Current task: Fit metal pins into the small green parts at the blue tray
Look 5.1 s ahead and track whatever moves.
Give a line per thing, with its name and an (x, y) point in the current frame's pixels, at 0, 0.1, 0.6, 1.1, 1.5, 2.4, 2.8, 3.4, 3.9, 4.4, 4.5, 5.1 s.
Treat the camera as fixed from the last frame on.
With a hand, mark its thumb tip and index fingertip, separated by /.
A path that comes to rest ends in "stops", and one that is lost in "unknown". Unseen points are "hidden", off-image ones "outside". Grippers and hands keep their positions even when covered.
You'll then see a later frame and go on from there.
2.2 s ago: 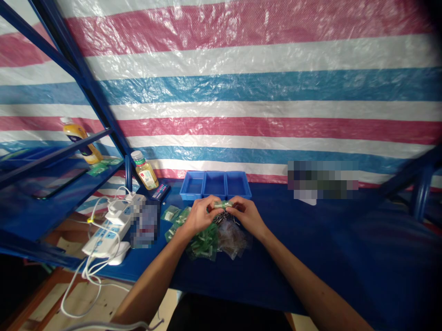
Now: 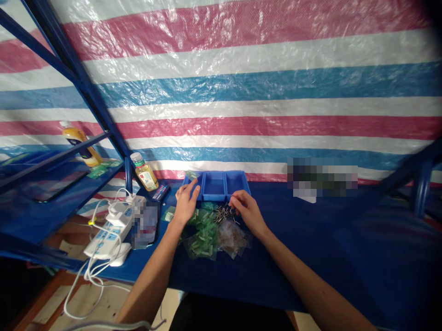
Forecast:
small green bag of parts: (192, 176) (186, 175) (177, 182) (182, 174) (186, 169) (191, 180) (194, 185) stops
left hand: (199, 189)/(199, 181) (196, 188)/(196, 182) (179, 182)/(181, 177) (181, 181)/(180, 183) (184, 169)/(185, 165) (212, 193)/(217, 189) (222, 211)/(223, 210) (222, 211)/(224, 212) (221, 209)/(222, 211) (221, 210)/(224, 211) (221, 211)/(224, 211) (222, 212)/(221, 213)
right hand: (232, 198)/(232, 200) (230, 200)/(231, 203) (231, 206)/(231, 209) (231, 207)/(230, 209) (236, 208)/(232, 208) (237, 204)/(235, 207) (229, 207)/(226, 209) (227, 210)/(223, 211) (229, 207)/(226, 210) (227, 210)/(223, 211) stops

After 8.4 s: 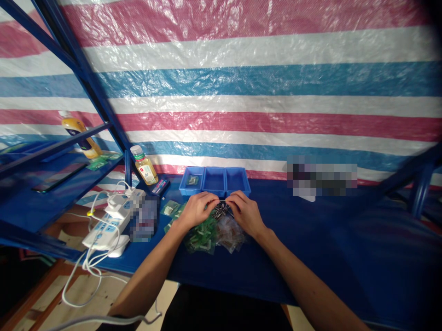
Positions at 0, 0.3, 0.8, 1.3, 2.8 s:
bunch of thin metal pins: hidden hidden (211, 185) (218, 191) (219, 198)
left hand: (218, 202)/(219, 204) (219, 203)/(220, 205) (208, 187)/(208, 187) (214, 194)/(217, 191) (218, 201)/(220, 199)
right hand: (229, 202)/(224, 203) (229, 203)/(224, 203) (229, 201)/(227, 200) (236, 206)/(234, 208) (234, 204)/(230, 207)

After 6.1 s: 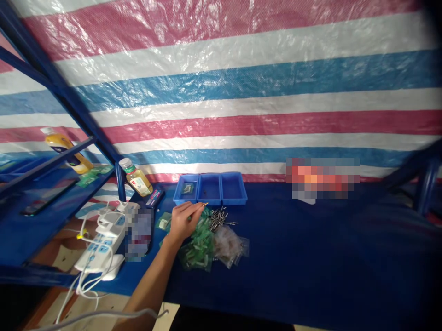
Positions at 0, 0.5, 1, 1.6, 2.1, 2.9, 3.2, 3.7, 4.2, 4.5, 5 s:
bunch of thin metal pins: (205, 204) (216, 211) (216, 215) (219, 217) (219, 217) (220, 217) (220, 217) (220, 217) (220, 217) (219, 217) (217, 213)
left hand: (203, 210)/(206, 207) (213, 216)/(215, 214) (215, 219)/(217, 217) (218, 221)/(219, 220) (219, 222)/(219, 220) (220, 221)/(219, 220) (220, 221)/(219, 220) (219, 220)/(218, 219) (219, 220)/(218, 219) (219, 220)/(218, 219) (216, 215)/(215, 214)

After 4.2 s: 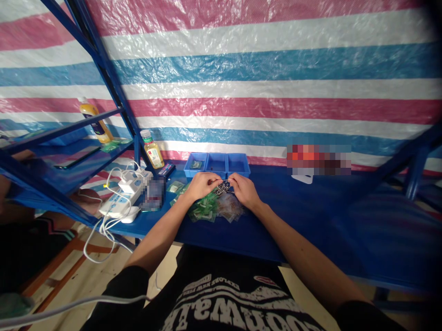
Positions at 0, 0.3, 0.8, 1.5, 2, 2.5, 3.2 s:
bunch of thin metal pins: (223, 181) (223, 181) (221, 177) hidden hidden hidden (215, 176)
left hand: (223, 182)/(221, 183) (222, 182)/(221, 183) (220, 177)/(219, 179) (211, 170)/(211, 170) (213, 175)/(213, 177) (213, 175)/(214, 178) (209, 176)/(211, 178)
right hand: (230, 180)/(228, 184) (229, 181)/(227, 184) (232, 179)/(230, 177) (236, 179)/(233, 165) (240, 181)/(237, 178) (243, 180)/(238, 179) (240, 181)/(235, 177)

